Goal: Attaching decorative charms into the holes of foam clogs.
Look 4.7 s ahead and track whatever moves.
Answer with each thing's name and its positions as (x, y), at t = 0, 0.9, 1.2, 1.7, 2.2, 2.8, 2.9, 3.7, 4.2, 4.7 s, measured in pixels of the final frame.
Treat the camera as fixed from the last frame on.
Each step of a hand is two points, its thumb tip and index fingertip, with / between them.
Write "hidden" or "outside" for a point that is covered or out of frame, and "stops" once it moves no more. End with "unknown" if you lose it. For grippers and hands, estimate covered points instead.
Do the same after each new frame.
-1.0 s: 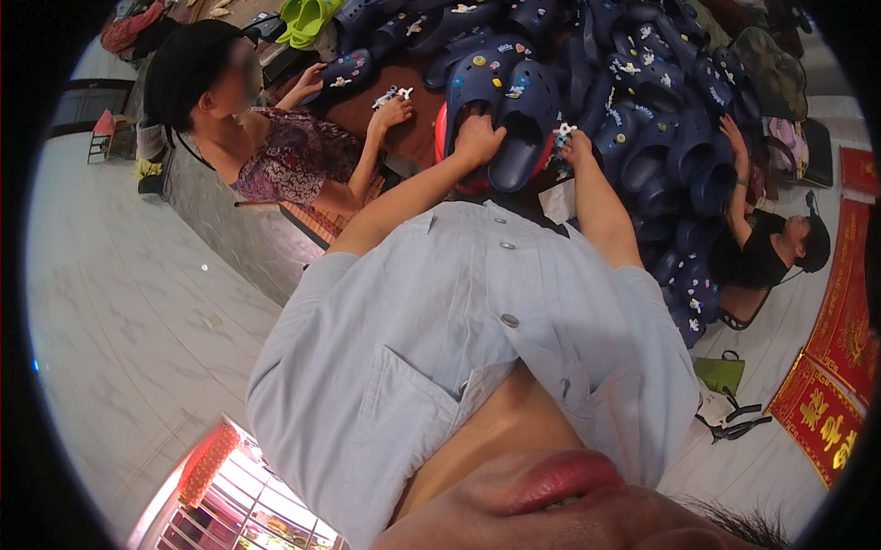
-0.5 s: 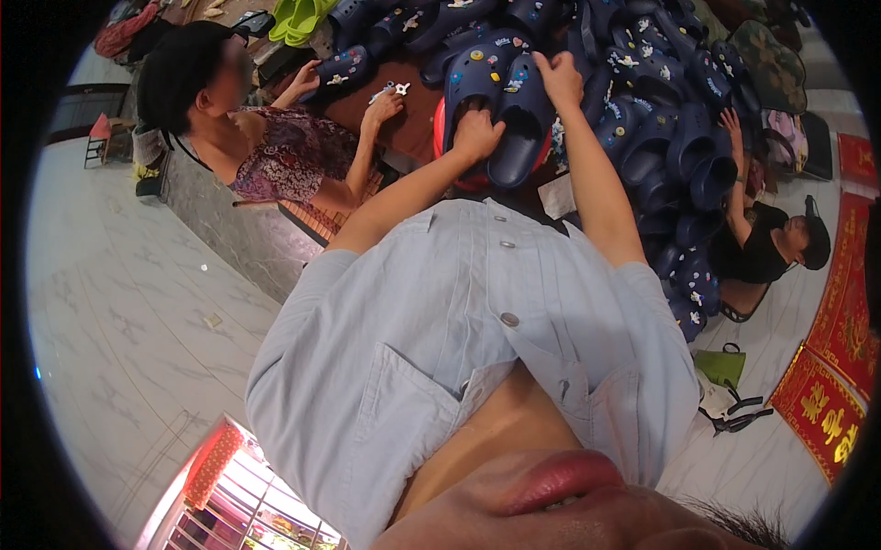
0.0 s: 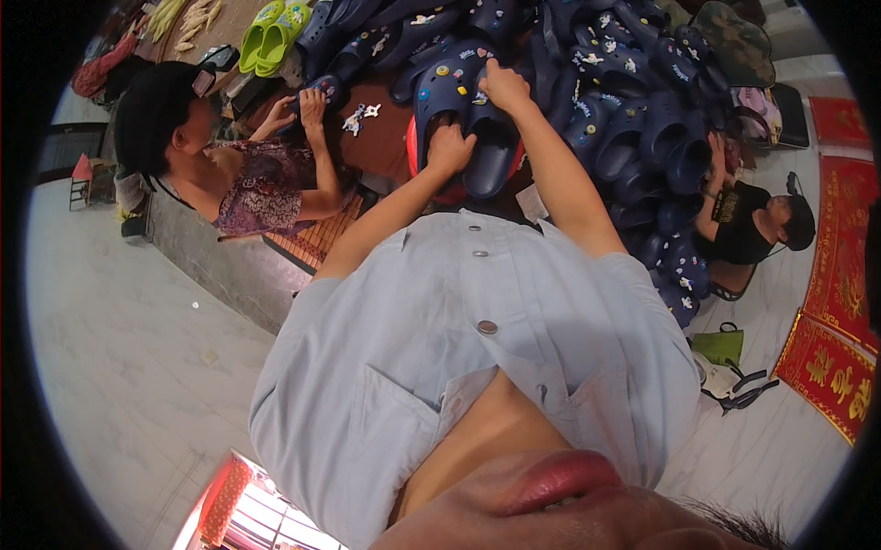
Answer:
right hand: (486, 83)/(493, 59) (470, 93)/(492, 79) (476, 95)/(482, 82) (469, 97)/(492, 94) (472, 106)/(482, 92) (477, 98)/(474, 82) (481, 98)/(479, 85) (477, 102)/(487, 95) (482, 102)/(488, 98) (484, 95)/(488, 92)

